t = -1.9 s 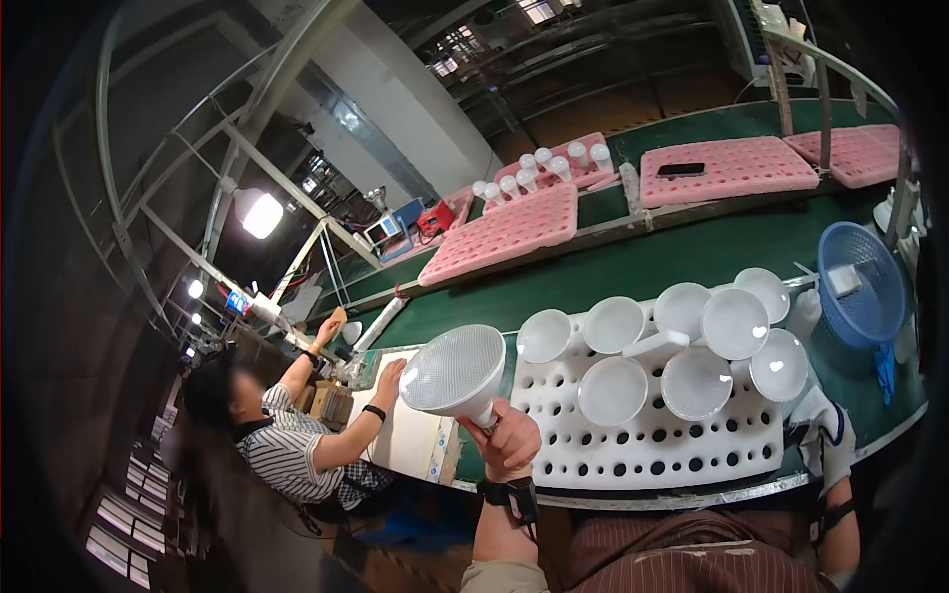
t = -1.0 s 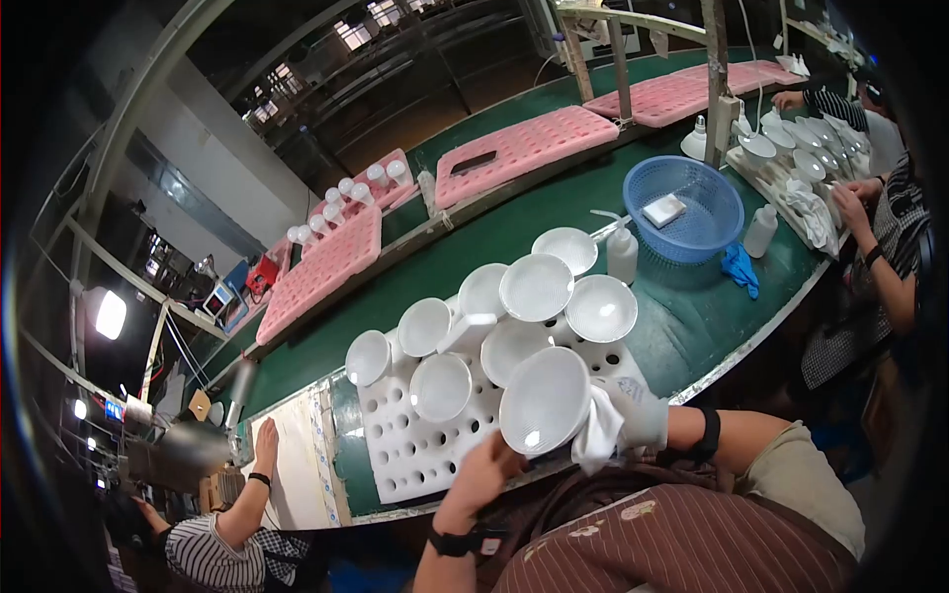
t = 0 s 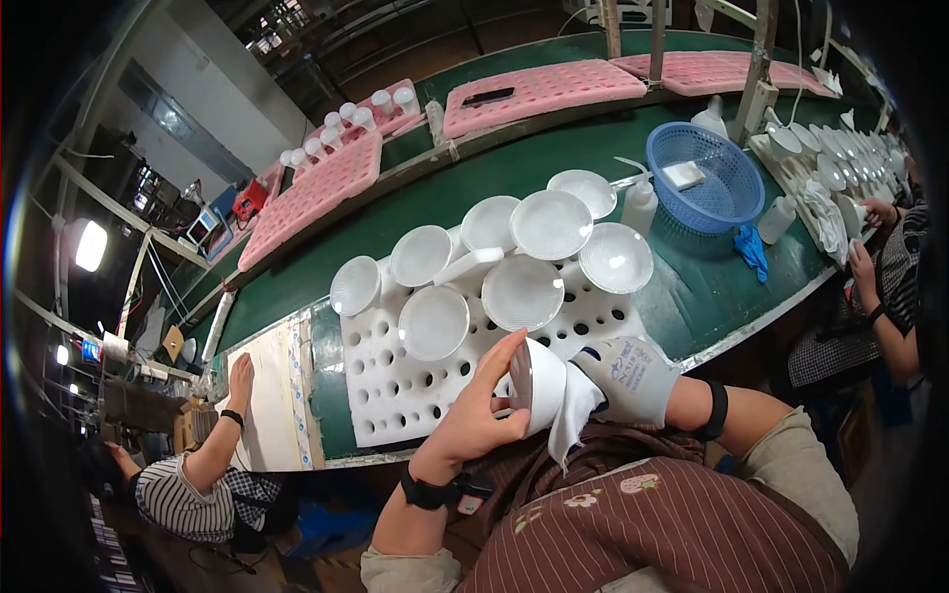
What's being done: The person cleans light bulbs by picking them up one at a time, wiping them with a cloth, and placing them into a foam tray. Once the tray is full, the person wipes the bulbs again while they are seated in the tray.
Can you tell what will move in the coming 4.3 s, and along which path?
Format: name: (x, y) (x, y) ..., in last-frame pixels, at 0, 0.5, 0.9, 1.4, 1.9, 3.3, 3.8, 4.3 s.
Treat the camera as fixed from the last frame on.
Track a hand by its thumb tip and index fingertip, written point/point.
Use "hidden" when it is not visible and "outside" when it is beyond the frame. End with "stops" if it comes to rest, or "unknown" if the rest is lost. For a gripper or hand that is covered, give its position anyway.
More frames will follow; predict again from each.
white reflector light bulb: (540, 385) (547, 373) (526, 378) (418, 410) (307, 339) (309, 321) stops
white reflector light bulb: (552, 225) (552, 225) (552, 225) (552, 225) (552, 225) (561, 222) (592, 297) (559, 385)
white wiping cloth: (574, 412) (587, 399) (554, 418) (619, 362) (655, 328) (642, 330) (680, 357) (592, 405)
left hand: (524, 418)/(521, 333) (509, 421)/(510, 343) (517, 369)/(510, 337) (362, 413)/(407, 364) (276, 357)/(293, 332) (586, 254)/(561, 187) (608, 338)/(579, 231) (560, 416)/(551, 325)
right hand: (591, 406)/(577, 365) (599, 413)/(585, 366) (588, 394)/(583, 375) (612, 360)/(604, 333) (663, 323)/(666, 318) (650, 333)/(656, 318) (654, 350)/(660, 283) (599, 405)/(577, 355)

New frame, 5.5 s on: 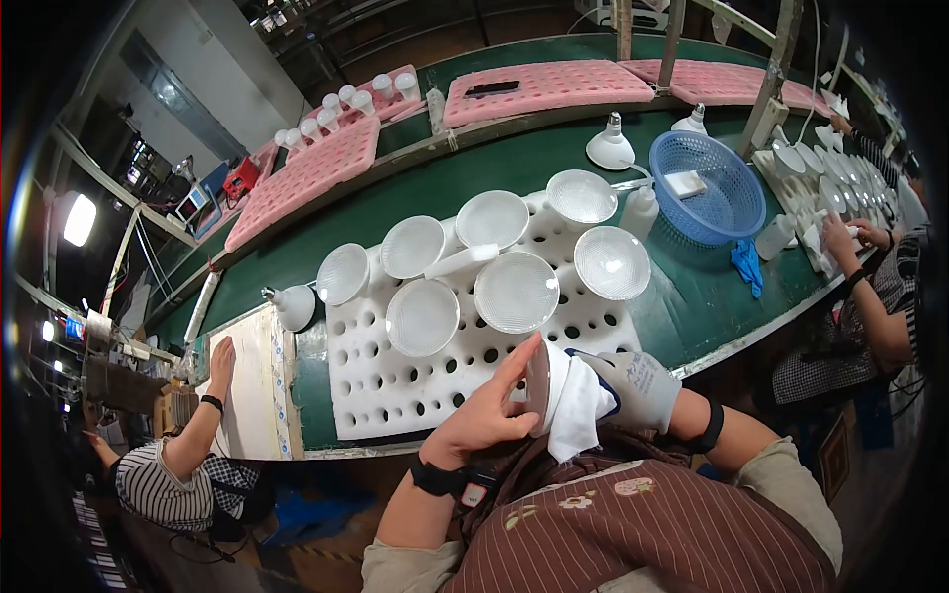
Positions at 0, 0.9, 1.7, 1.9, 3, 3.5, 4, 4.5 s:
left hand: (528, 422)/(534, 336) (539, 430)/(545, 333) (537, 414)/(527, 335) (532, 390)/(521, 334) (550, 438)/(547, 336) (544, 415)/(534, 334) (535, 387)/(525, 334) (537, 445)/(546, 342)
right hand: (588, 414)/(572, 357) (590, 427)/(564, 388) (584, 403)/(567, 349) (585, 408)/(567, 352) (594, 412)/(567, 354) (592, 394)/(578, 336) (585, 420)/(572, 364) (588, 414)/(573, 358)

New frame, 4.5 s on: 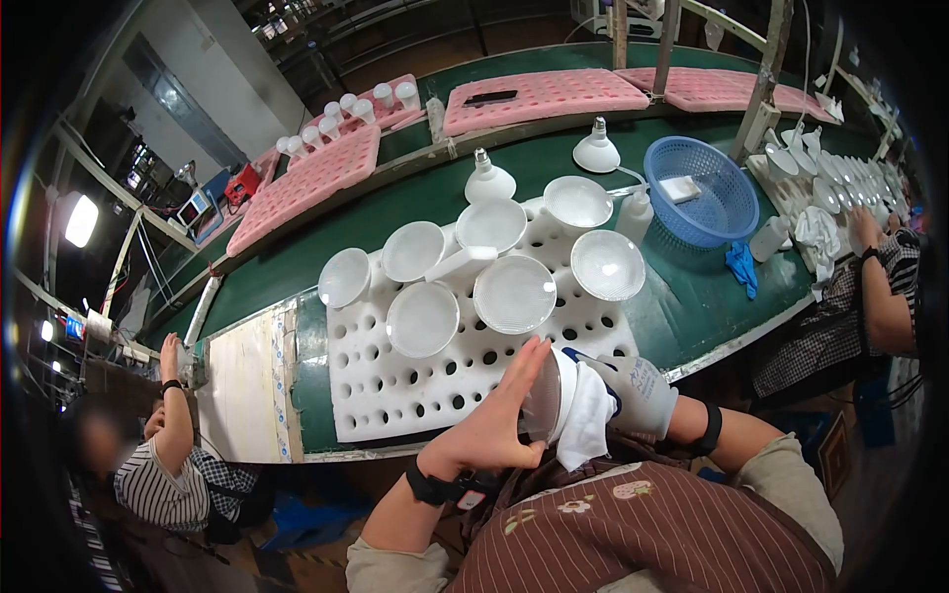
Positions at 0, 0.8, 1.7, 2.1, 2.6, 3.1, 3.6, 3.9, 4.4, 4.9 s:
white reflector light bulb: (550, 396) (559, 386) (554, 387) (549, 395) (565, 390) (569, 389) (551, 394) (560, 390) (567, 381) (588, 357)
white wiping cloth: (586, 417) (605, 395) (599, 397) (593, 404) (620, 394) (624, 396) (595, 402) (609, 391) (624, 390) (637, 405)
left hand: (538, 441)/(545, 340) (537, 442)/(553, 341) (555, 428)/(549, 332) (557, 421)/(541, 334) (538, 447)/(557, 348) (541, 444)/(558, 346) (550, 427)/(553, 331) (549, 439)/(558, 338) (560, 429)/(562, 333) (543, 414)/(551, 335)
right hand: (586, 412)/(571, 357) (594, 413)/(575, 367) (592, 414)/(572, 372) (589, 426)/(568, 390) (603, 418)/(563, 367) (605, 421)/(567, 371) (592, 421)/(572, 386) (596, 419)/(567, 386) (602, 417)/(568, 370) (611, 405)/(580, 354)

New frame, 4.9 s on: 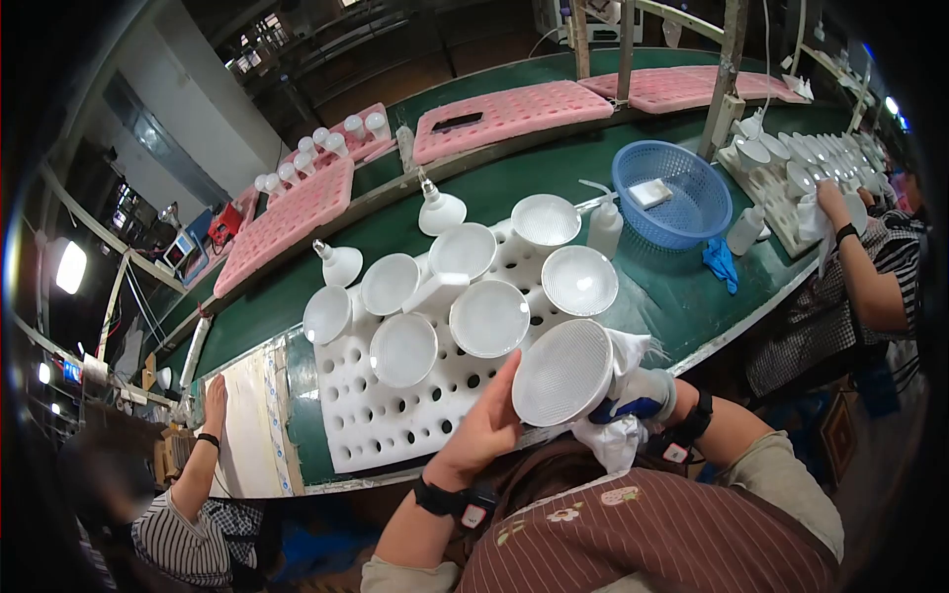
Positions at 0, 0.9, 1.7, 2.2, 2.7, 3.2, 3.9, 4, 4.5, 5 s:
white reflector light bulb: (564, 374) (530, 390) (529, 395) (529, 405) (523, 412) (483, 407) (460, 397) (468, 398) (479, 396) (479, 398)
white wiping cloth: (618, 415) (543, 446) (536, 436) (527, 471) (657, 286) (664, 303) stops
white sponge block: (436, 292) (436, 292) (436, 292) (436, 292) (436, 292) (436, 292) (485, 334) (482, 333) (516, 375) (523, 386)
left hand: (524, 433)/(526, 356) (562, 440)/(568, 423) (562, 448)/(577, 419) (556, 458)/(567, 425) (550, 450)/(552, 394) (508, 433)/(500, 396) (486, 415)/(480, 400) (488, 414)/(485, 402) (495, 408)/(489, 387) (495, 411)/(491, 388)
right hand: (591, 418)/(557, 371) (564, 429)/(526, 393) (552, 425)/(504, 385) (559, 438)/(500, 402) (663, 280)/(671, 245) (544, 318)/(526, 257) (506, 359)/(485, 319) (503, 354)/(483, 315) (539, 407)/(505, 377) (547, 423)/(524, 401)

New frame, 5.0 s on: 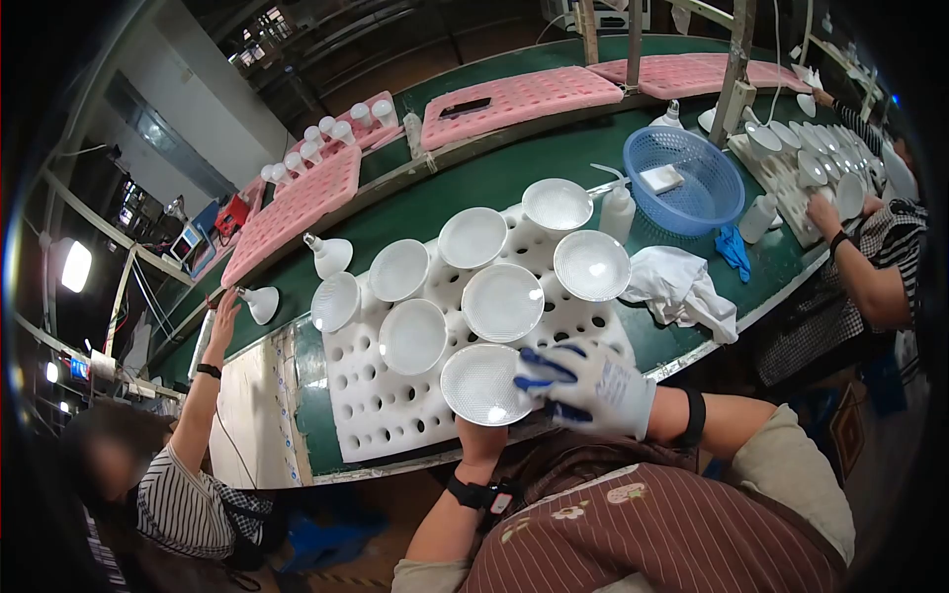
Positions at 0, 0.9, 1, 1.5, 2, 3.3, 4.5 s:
white reflector light bulb: (489, 385) (487, 386) (487, 387) (480, 393) (457, 400) (465, 398) (503, 409)
white sponge block: (534, 374) (531, 380) (522, 413) (516, 405) (536, 365) (517, 346) (482, 405)
left hand: (505, 399)/(501, 375) (504, 397)/(499, 376) (506, 399)/(503, 378) (512, 403)/(503, 374) (497, 410)/(493, 401) (506, 433)/(495, 433) (530, 449)/(529, 432)
right hand: (559, 412)/(535, 389) (552, 407)/(527, 382) (551, 432)/(522, 408) (539, 429)/(507, 404) (557, 398)/(532, 367) (543, 382)/(507, 348) (527, 419)/(476, 400)

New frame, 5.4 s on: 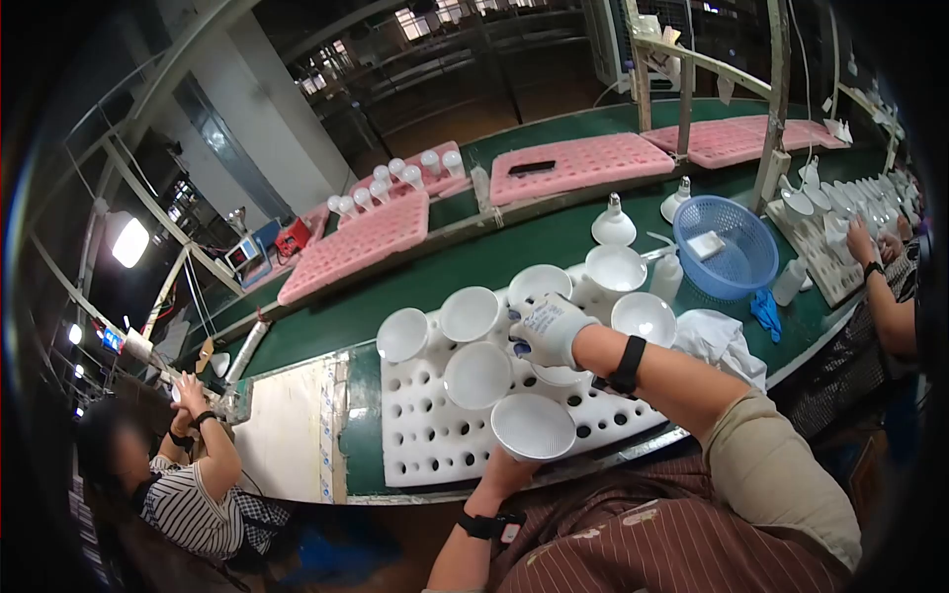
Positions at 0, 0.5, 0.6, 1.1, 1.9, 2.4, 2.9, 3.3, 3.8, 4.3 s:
white reflector light bulb: (532, 427) (531, 425) (537, 429) (618, 425) (629, 427) (643, 419) (630, 408) (622, 407) (603, 438) (599, 446)
white wiping cloth: (721, 344) (721, 344) (721, 344) (701, 370) (747, 406) (694, 426) (690, 430) (670, 402) (641, 420) (636, 425)
left hand: (544, 450)/(548, 434) (545, 449)/(542, 441) (546, 450)/(545, 433) (618, 459)/(616, 439) (646, 475)/(649, 460) (657, 480)/(652, 469) (664, 457)/(665, 452) (605, 472)/(602, 455) (591, 462)/(585, 404) (588, 469)/(586, 403)
right hand: (523, 350)/(515, 331) (616, 315)/(606, 281) (690, 308)/(692, 275) (715, 389)/(714, 366) (721, 374)/(711, 348) (674, 410)/(664, 381) (643, 446)/(629, 424) (639, 443)/(637, 429) (629, 464)/(626, 427) (634, 461)/(625, 436)

